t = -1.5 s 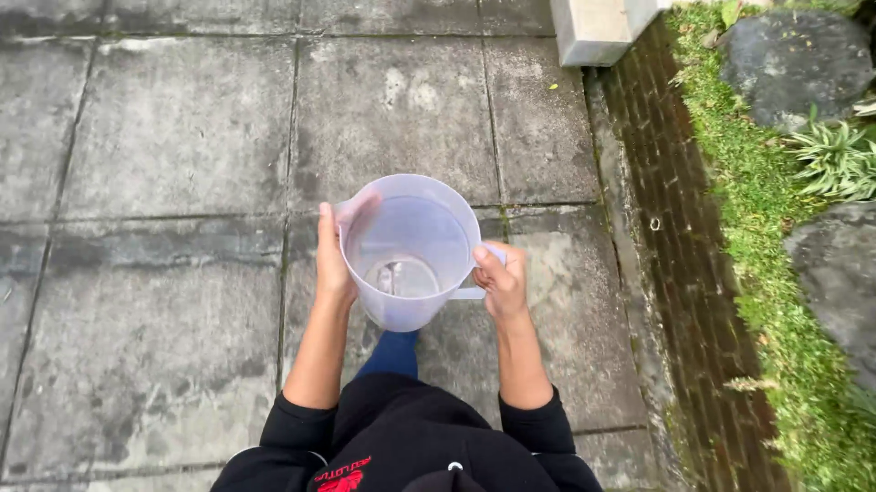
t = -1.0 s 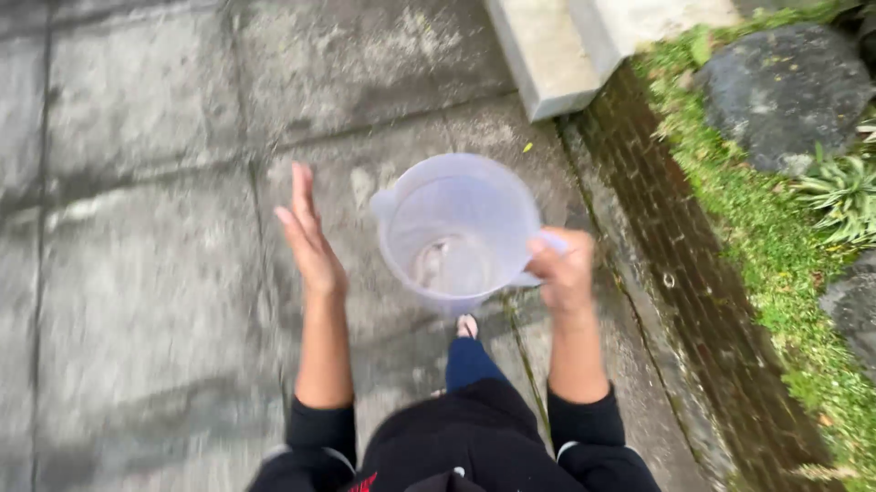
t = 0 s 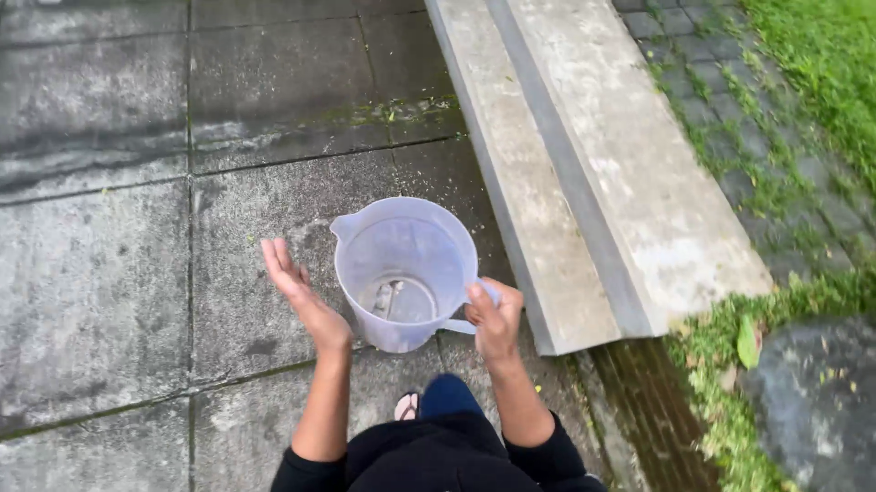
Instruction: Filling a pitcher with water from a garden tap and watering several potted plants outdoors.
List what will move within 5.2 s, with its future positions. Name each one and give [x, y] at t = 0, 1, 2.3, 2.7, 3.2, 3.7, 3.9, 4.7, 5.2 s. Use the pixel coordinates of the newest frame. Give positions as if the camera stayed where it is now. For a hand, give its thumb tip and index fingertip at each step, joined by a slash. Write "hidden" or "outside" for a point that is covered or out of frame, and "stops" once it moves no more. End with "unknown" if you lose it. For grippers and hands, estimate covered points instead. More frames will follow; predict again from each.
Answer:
translucent plastic pitcher: [405, 271] outside outside outside outside outside outside outside outside
left hand: [293, 279]/[268, 242] outside outside outside outside outside outside outside outside
right hand: [472, 287]/[478, 311] outside outside outside outside outside outside outside outside

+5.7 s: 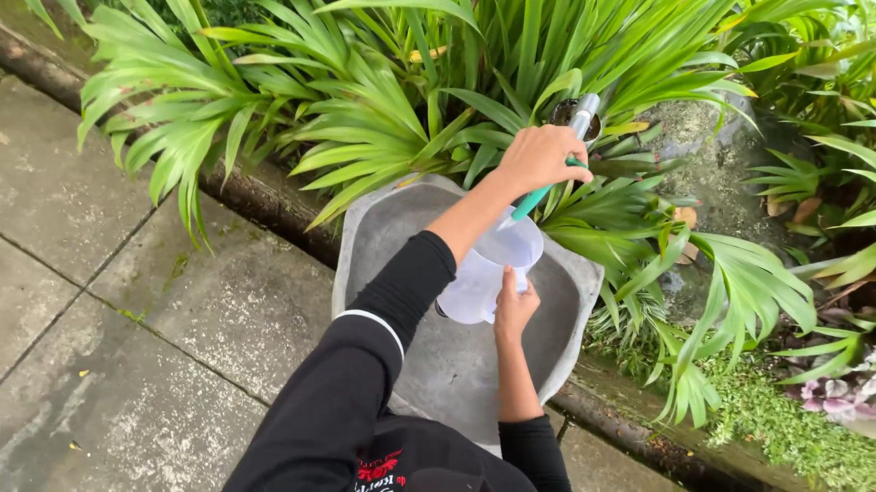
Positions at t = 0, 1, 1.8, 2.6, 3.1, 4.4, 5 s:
left hand: [587, 183]/[577, 169] [584, 173]/[578, 163] [585, 170]/[579, 163] stops

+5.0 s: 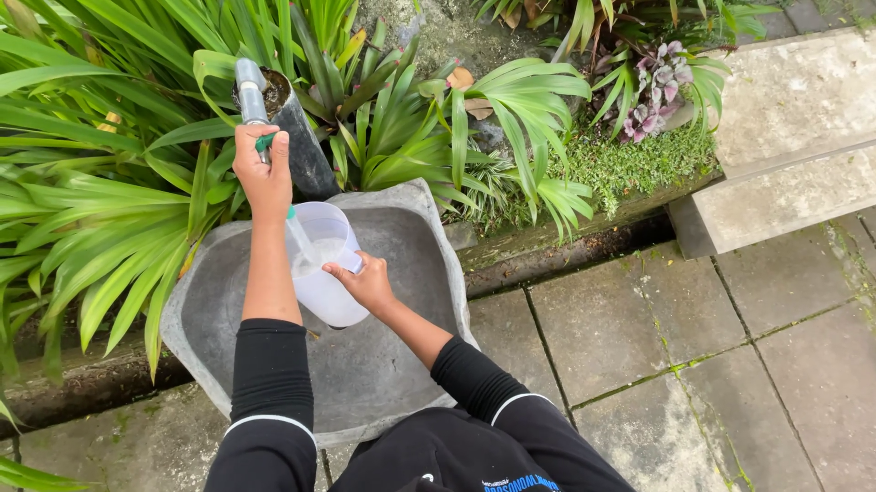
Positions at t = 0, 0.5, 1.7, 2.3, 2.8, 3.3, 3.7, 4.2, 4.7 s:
green tap handle: [263, 142] [262, 142] [254, 149] [263, 148] [272, 150] [274, 145] [276, 142] [262, 152] [248, 163]
left hand: [283, 131]/[272, 133] [284, 131]/[273, 134] [289, 130]/[280, 135] [293, 125]/[278, 140] [274, 139]/[266, 146] [278, 125]/[277, 138] [292, 124]/[282, 136] [290, 130]/[281, 133] [269, 149]/[240, 114]
right hand: [323, 268]/[340, 261] [322, 271]/[343, 263] [331, 266]/[347, 263] [330, 269]/[339, 265] [326, 287]/[355, 270] [326, 279]/[348, 270] [333, 268]/[353, 262] [343, 269]/[356, 264] [346, 266]/[360, 263]

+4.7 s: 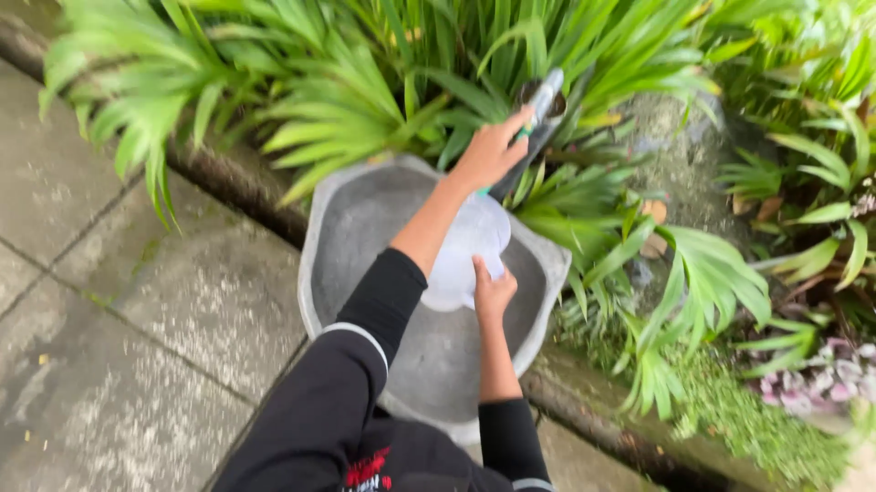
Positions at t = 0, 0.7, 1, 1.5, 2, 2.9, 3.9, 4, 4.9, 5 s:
translucent plastic pitcher: [463, 250] [455, 286] [506, 360] outside outside outside hidden hidden hidden hidden
left hand: [526, 136]/[531, 100] [441, 221]/[469, 242] [502, 271]/[529, 302] outside outside outside unknown
right hand: [476, 256]/[484, 263] [449, 312]/[448, 315] [468, 407]/[467, 407] outside outside outside unknown

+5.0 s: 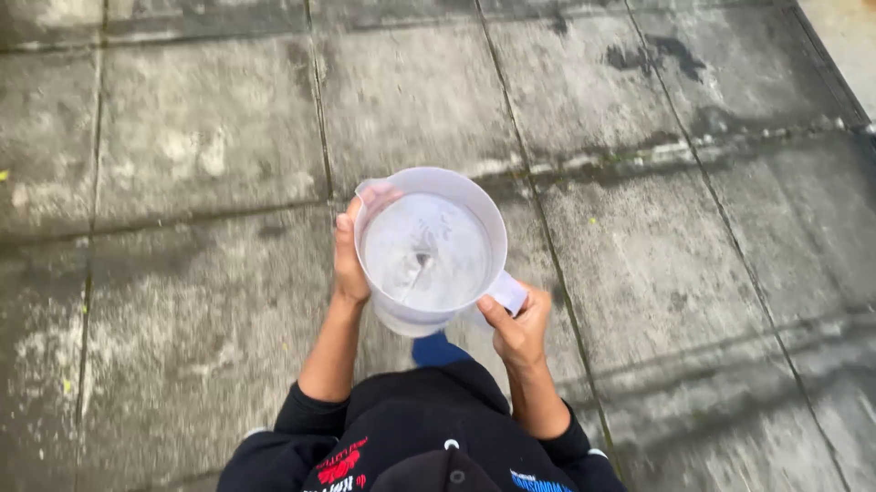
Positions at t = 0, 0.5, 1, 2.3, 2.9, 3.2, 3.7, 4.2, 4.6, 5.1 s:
translucent plastic pitcher: [428, 249] outside outside outside outside outside outside outside outside outside
left hand: [341, 224]/[388, 193] outside outside outside outside outside outside outside outside outside
right hand: [483, 303]/[486, 304] [499, 17]/[498, 29] outside outside outside outside outside outside outside outside

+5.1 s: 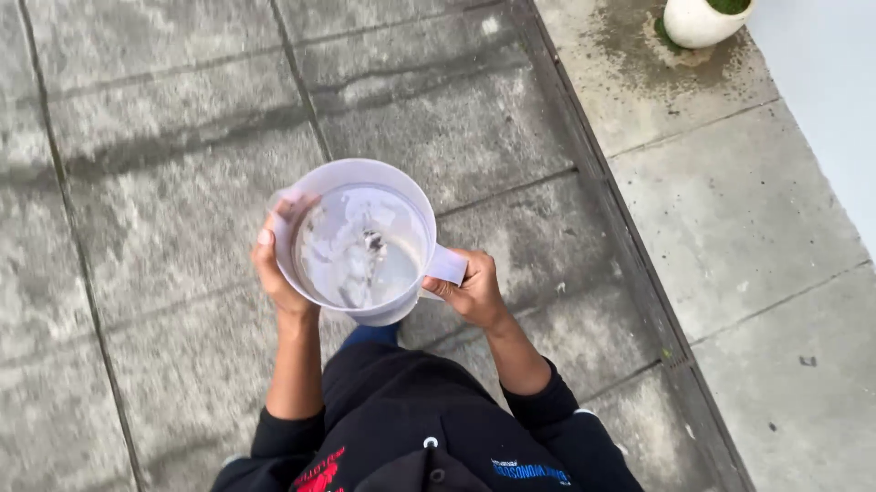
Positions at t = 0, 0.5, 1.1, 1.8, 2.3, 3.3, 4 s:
translucent plastic pitcher: [357, 241] outside outside outside outside outside outside
left hand: [262, 238]/[295, 200] outside outside outside outside outside outside
right hand: [423, 280]/[423, 272] outside outside outside outside outside outside

